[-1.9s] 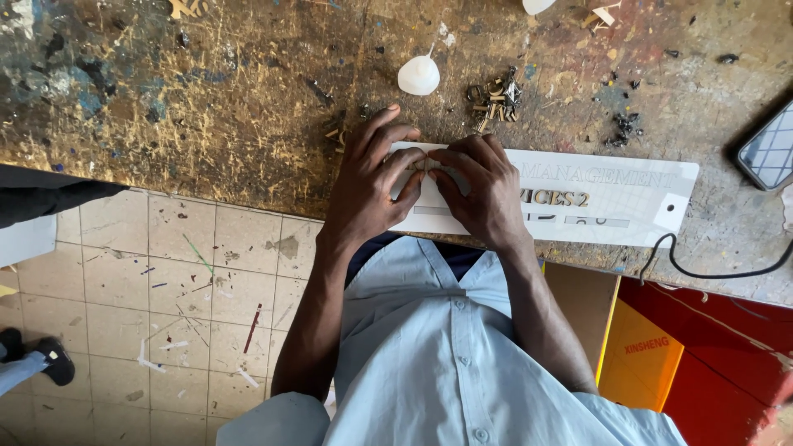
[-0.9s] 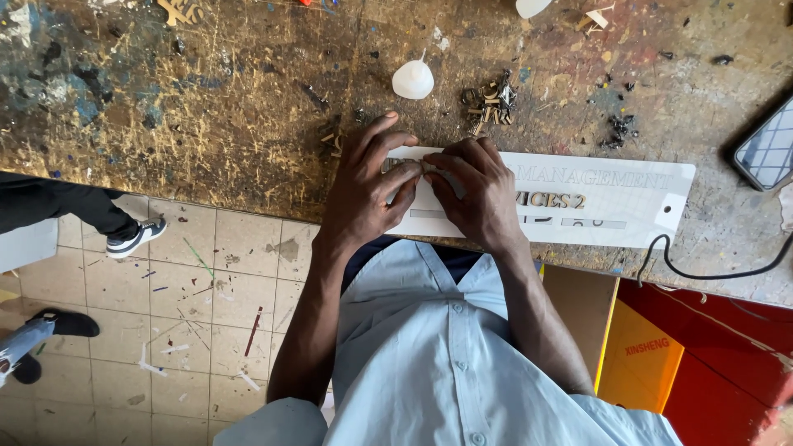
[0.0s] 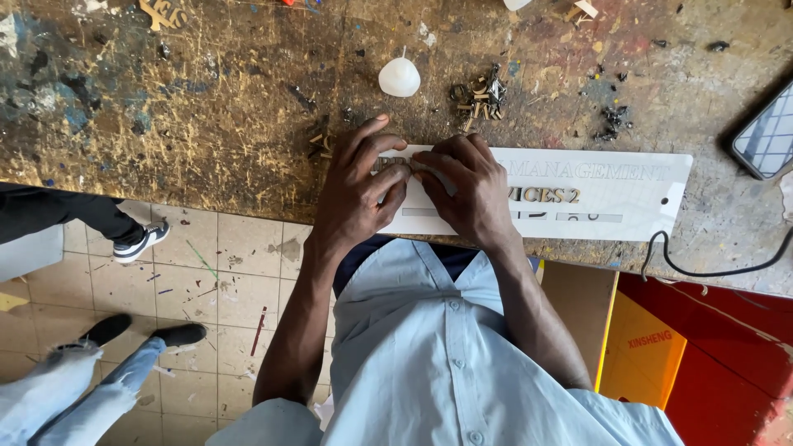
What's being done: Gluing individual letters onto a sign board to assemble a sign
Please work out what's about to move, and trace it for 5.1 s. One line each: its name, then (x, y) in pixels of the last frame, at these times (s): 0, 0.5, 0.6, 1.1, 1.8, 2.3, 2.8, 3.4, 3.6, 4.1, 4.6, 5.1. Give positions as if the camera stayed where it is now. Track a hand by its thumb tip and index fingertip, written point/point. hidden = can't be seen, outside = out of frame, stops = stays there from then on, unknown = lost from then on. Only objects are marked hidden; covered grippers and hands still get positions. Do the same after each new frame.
left hand: (403, 172)/(404, 177) (408, 172)/(408, 170) (408, 172)/(408, 170) (405, 172)/(408, 172) (406, 172)/(408, 172) (406, 172)/(408, 172) (405, 171)/(408, 170) (406, 171)/(408, 170) (406, 172)/(408, 171) (405, 172)/(409, 171) (407, 176)/(409, 155) (329, 163)/(320, 145)

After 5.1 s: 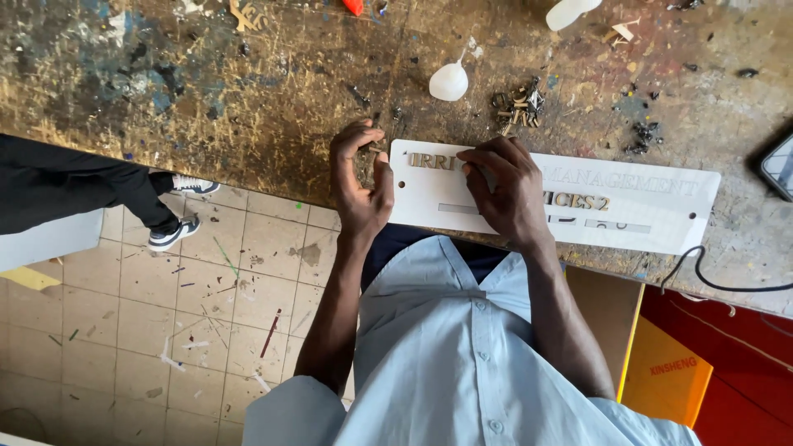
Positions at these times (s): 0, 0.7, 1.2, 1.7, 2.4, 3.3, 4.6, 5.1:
white plastic glue bottle: (449, 82) (449, 82) (449, 82) (449, 82) (448, 82) (543, 161) (534, 159) (533, 160)
left hand: (379, 153)/(375, 134) (366, 155)/(357, 145) (367, 157)/(359, 146) (382, 146)/(381, 137) (376, 144)/(378, 126) (412, 157)/(419, 136) (418, 159)/(425, 138) (417, 160)/(424, 141)
right hand: (467, 164)/(459, 157) (465, 156)/(455, 152) (465, 142)/(459, 137) (486, 132)/(478, 126) (442, 97)/(472, 42) (541, 164)/(543, 154) (533, 158)/(537, 152) (532, 160)/(537, 153)

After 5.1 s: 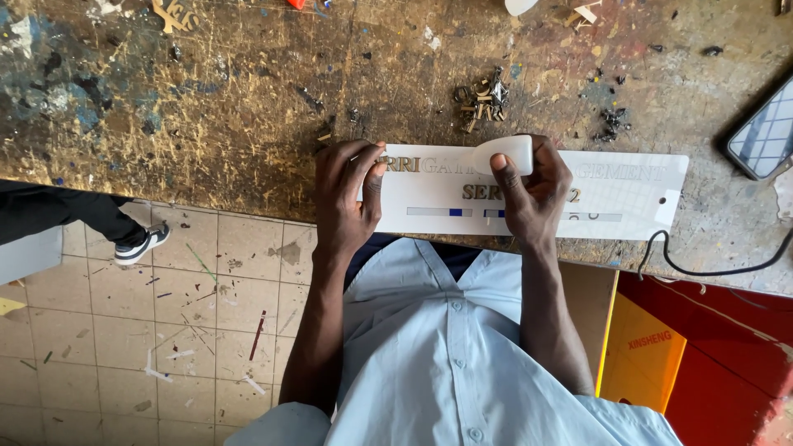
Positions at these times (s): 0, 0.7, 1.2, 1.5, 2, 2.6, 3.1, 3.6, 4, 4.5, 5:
white plastic glue bottle: (503, 156) (505, 158) (511, 158) (513, 157) (515, 157) (518, 154) (517, 155) (512, 154) (531, 137) (435, 81) (434, 80)
gold letter G: (380, 159) (382, 159) (384, 158) (383, 158) (385, 158) (385, 157) (384, 158) (385, 157) (384, 159) (408, 172) (425, 168)
left hand: (380, 166)/(386, 146) (382, 165)/(387, 145) (383, 164)/(386, 146) (382, 164)/(387, 146) (383, 164)/(387, 145) (383, 163)/(387, 146) (383, 164)/(385, 145) (382, 163)/(384, 144) (381, 164)/(387, 143) (402, 179)/(410, 160) (426, 178)/(429, 149)
right hand: (501, 158)/(507, 149) (497, 162)/(503, 154) (508, 157)/(511, 152) (512, 155)/(514, 151) (511, 155)/(516, 151) (515, 153)/(518, 148) (514, 155)/(517, 148) (510, 156)/(514, 149) (525, 150)/(547, 130) (431, 98)/(443, 55) (441, 171)/(440, 155)

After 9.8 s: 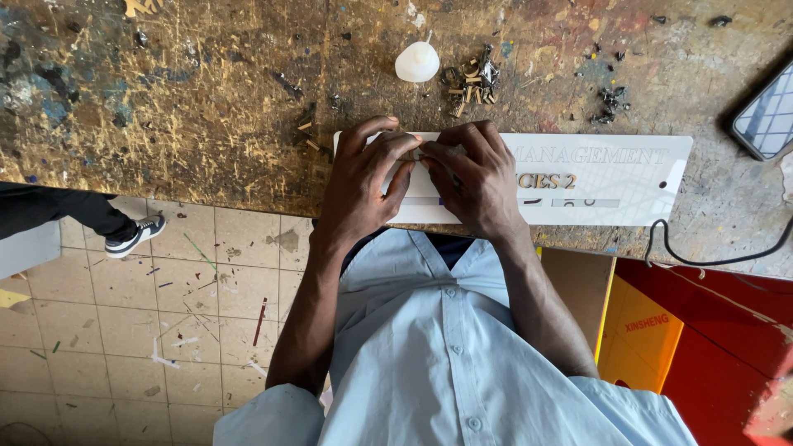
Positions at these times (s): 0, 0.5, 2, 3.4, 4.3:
left hand: (410, 163)/(419, 142) (409, 161)/(420, 141) (301, 155)/(299, 136) (358, 169)/(350, 148) (301, 170)/(301, 149)
right hand: (428, 154)/(423, 150) (428, 154)/(422, 149) (441, 151)/(426, 146) (440, 109)/(455, 56) (432, 118)/(439, 85)

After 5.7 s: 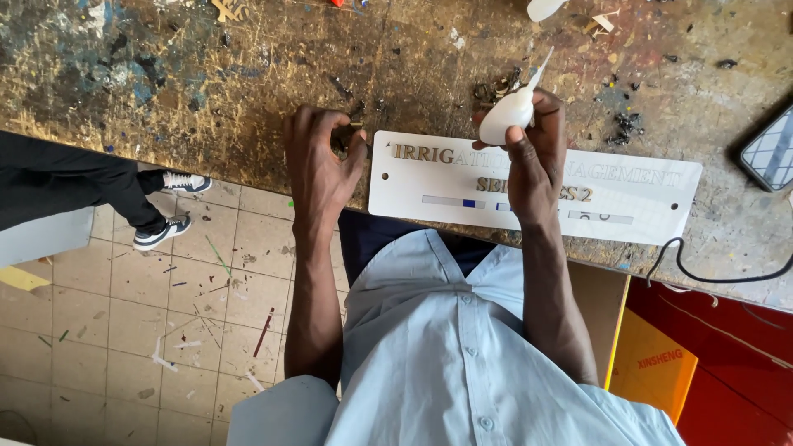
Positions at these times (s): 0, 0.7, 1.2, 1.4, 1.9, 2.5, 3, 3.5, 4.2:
white plastic glue bottle: (508, 116) (550, 157) (538, 163) stops
gold letter A: (356, 125) (426, 159) (441, 163) stops
left hand: (359, 136)/(347, 127) (426, 171)/(422, 156) (440, 173)/(436, 159) stops
right hand: (520, 132)/(520, 97) (545, 163)/(552, 144) (538, 162)/(544, 157) (540, 160)/(545, 157) (538, 160)/(543, 158) stops

